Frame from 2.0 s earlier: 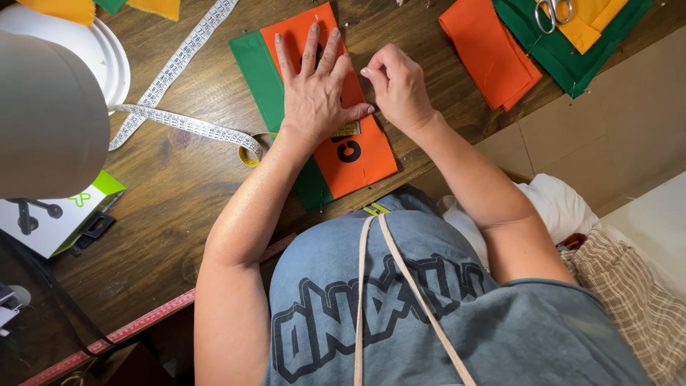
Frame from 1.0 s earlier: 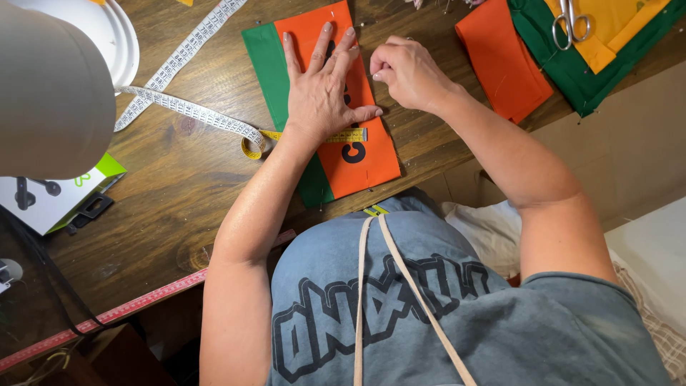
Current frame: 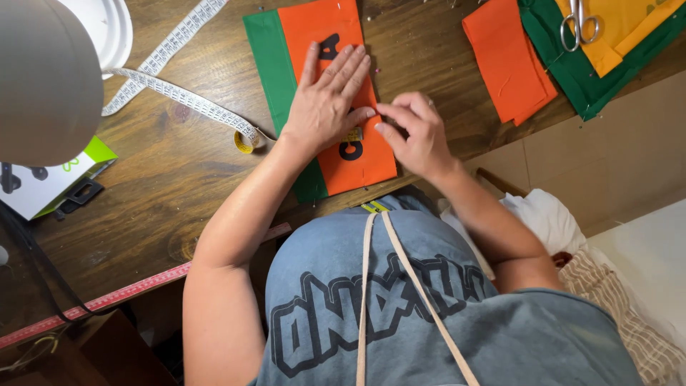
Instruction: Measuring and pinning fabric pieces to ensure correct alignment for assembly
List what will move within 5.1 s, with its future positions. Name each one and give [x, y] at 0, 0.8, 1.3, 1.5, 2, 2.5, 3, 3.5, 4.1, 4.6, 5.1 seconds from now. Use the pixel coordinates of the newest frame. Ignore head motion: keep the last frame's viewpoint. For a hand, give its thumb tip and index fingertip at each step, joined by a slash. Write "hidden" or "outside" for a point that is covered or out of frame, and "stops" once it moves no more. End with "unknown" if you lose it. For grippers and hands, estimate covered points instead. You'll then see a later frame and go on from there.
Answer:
yellow and white measuring tape: [204, 105] [184, 102] [207, 129] [308, 155] [296, 147] [292, 146] [291, 147] [293, 146] [329, 138] [298, 140] [281, 145]
orange and green fabric lettered CLARA: [319, 99] [319, 98] [319, 98] [319, 98] [319, 98] [319, 98] [319, 98] [319, 98] [319, 98] [312, 78] [315, 76]
left hand: [379, 110]/[369, 56] [285, 112]/[272, 84] [285, 149]/[292, 155] [292, 153]/[286, 151] [269, 151]/[259, 152] [259, 153]/[250, 155] [253, 156]/[243, 159] [253, 155]/[243, 156] [310, 109]/[329, 113] [366, 106]/[381, 113] [368, 111]/[381, 108]
right hand: [377, 124]/[380, 105] outside [363, 222]/[364, 210] [329, 151]/[332, 149] [354, 127]/[358, 123] [365, 122]/[370, 115] [364, 122]/[369, 115] [367, 121]/[373, 113] [368, 122]/[387, 126] [368, 119]/[383, 129] [368, 121]/[380, 125]

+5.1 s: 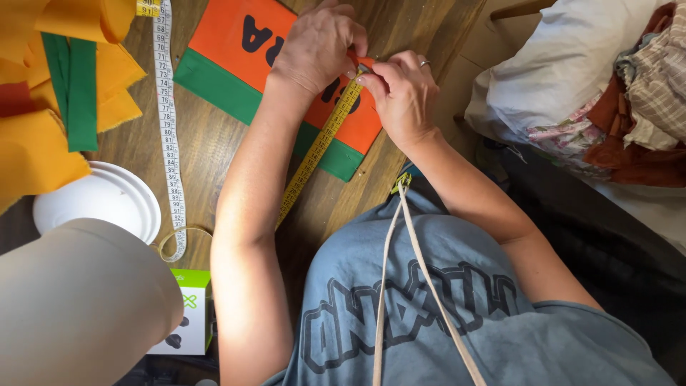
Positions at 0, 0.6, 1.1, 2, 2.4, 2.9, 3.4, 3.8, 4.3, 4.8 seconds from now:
yellow and white measuring tape: [311, 161] [309, 163] [304, 166] [303, 174] [282, 199] [242, 275] [259, 276] stops
orange and green fabric lettered CLARA: [287, 84] [283, 85] [279, 87] [289, 86] [285, 89] [312, 100] [318, 104] [304, 96] [301, 95] [306, 88]
left hand: [351, 68]/[361, 54] [358, 76]/[365, 61] [352, 71]/[357, 69] [308, 33]/[317, 32] [360, 114]/[338, 83] [263, 143]/[253, 123] [402, 99]/[374, 71] [387, 97]/[372, 83] [333, 49]/[352, 40] [344, 60]/[346, 53]
right hand: [359, 76]/[373, 69] [362, 75]/[370, 70] [356, 77]/[365, 75] [356, 81]/[377, 82] [359, 79]/[379, 81] [369, 82]/[385, 81] [389, 76]/[380, 74] [377, 73]/[375, 61] [371, 81]/[379, 79] [376, 84]/[380, 86]

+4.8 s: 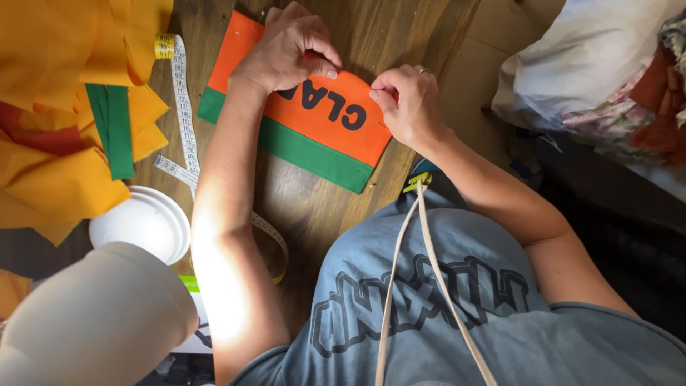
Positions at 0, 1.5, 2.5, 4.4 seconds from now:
orange and green fabric lettered CLARA: [302, 105] [305, 111] [318, 114] [300, 107]
left hand: [339, 73]/[340, 67] [385, 81]/[317, 58] [392, 85]/[302, 50] [397, 89]/[297, 43]
right hand: [374, 92]/[377, 94] [386, 92]/[410, 70] [356, 80]/[364, 54] unknown

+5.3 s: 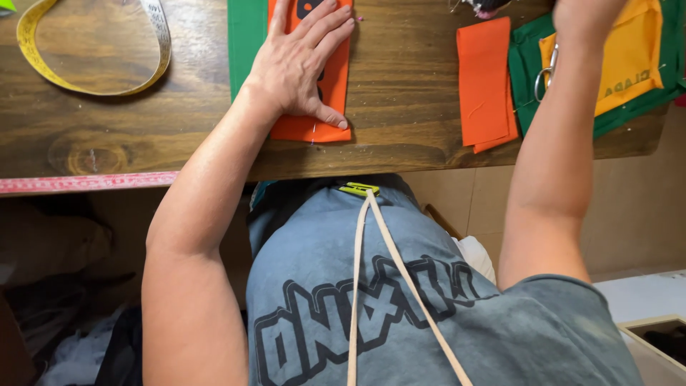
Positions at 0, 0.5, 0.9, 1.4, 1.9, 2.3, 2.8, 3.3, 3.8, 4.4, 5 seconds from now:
orange and green fabric lettered CLARA: [292, 48] [288, 49] [283, 49] [281, 48] [284, 49] [285, 50] [286, 37] [286, 34] [291, 14] [288, 19] [288, 22]
left hand: [345, 132]/[352, 20] [345, 131]/[353, 24] [346, 132]/[353, 25] [347, 133]/[355, 25] [348, 135]/[355, 27] [349, 134]/[355, 27] [357, 96]/[350, 19] [351, 93]/[344, 96] [333, 87]/[332, 89] [321, 124]/[331, 123] [332, 117]/[333, 117]

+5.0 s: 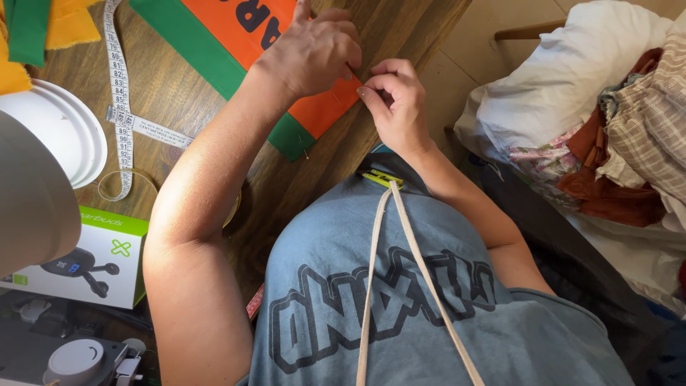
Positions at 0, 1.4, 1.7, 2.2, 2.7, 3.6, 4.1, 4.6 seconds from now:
yellow and white measuring tape: [124, 155] [124, 155] [124, 155] [186, 267] [276, 191] [298, 157] [292, 157] [287, 159]
orange and green fabric lettered CLARA: [255, 54] [255, 117] [250, 135] stops
left hand: [348, 73]/[349, 72] [365, 121]/[359, 76] [250, 128]/[198, 148] [243, 188]/[248, 182] [269, 204]/[268, 203] [298, 172]/[289, 160] [294, 168]/[283, 161] [295, 165]/[281, 163]
right hand: [361, 87]/[365, 90] [370, 98]/[365, 100] [370, 102]/[368, 105] [303, 141]/[286, 136] [353, 113]/[348, 111] [365, 85]/[368, 79] [364, 85]/[356, 82] [370, 79]/[359, 80]

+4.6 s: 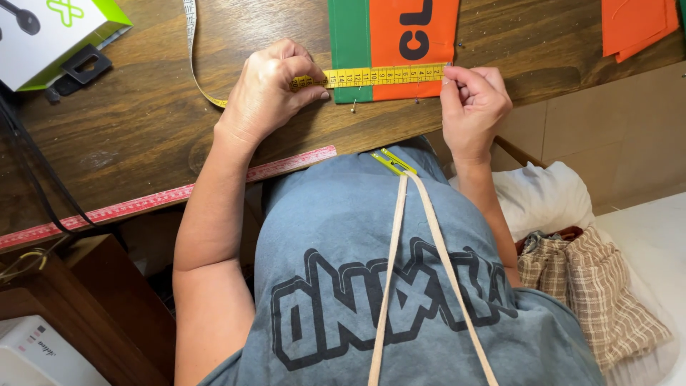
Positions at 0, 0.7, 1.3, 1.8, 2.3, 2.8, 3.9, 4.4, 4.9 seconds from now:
yellow and white measuring tape: [343, 78] [395, 76] [355, 86] [353, 91] [376, 90] [235, 103] [219, 94] stops
orange and green fabric lettered CLARA: [392, 27] [392, 27] [392, 27] [392, 27] [392, 27] outside outside outside outside
left hand: [328, 93]/[320, 79] [390, 62]/[399, 47] [320, 103]/[330, 81] [316, 110]/[327, 88] [402, 51]/[409, 53] [424, 84]/[441, 78] [426, 91]/[449, 76] [426, 86]/[451, 79] [432, 91]/[448, 75]
right hand: [452, 78]/[445, 70] [448, 80]/[448, 69] [443, 87]/[443, 69] [445, 84]/[446, 71] [445, 82]/[445, 71] [445, 95]/[454, 67] [457, 94]/[463, 84] [455, 96]/[461, 87] [440, 91]/[452, 84]

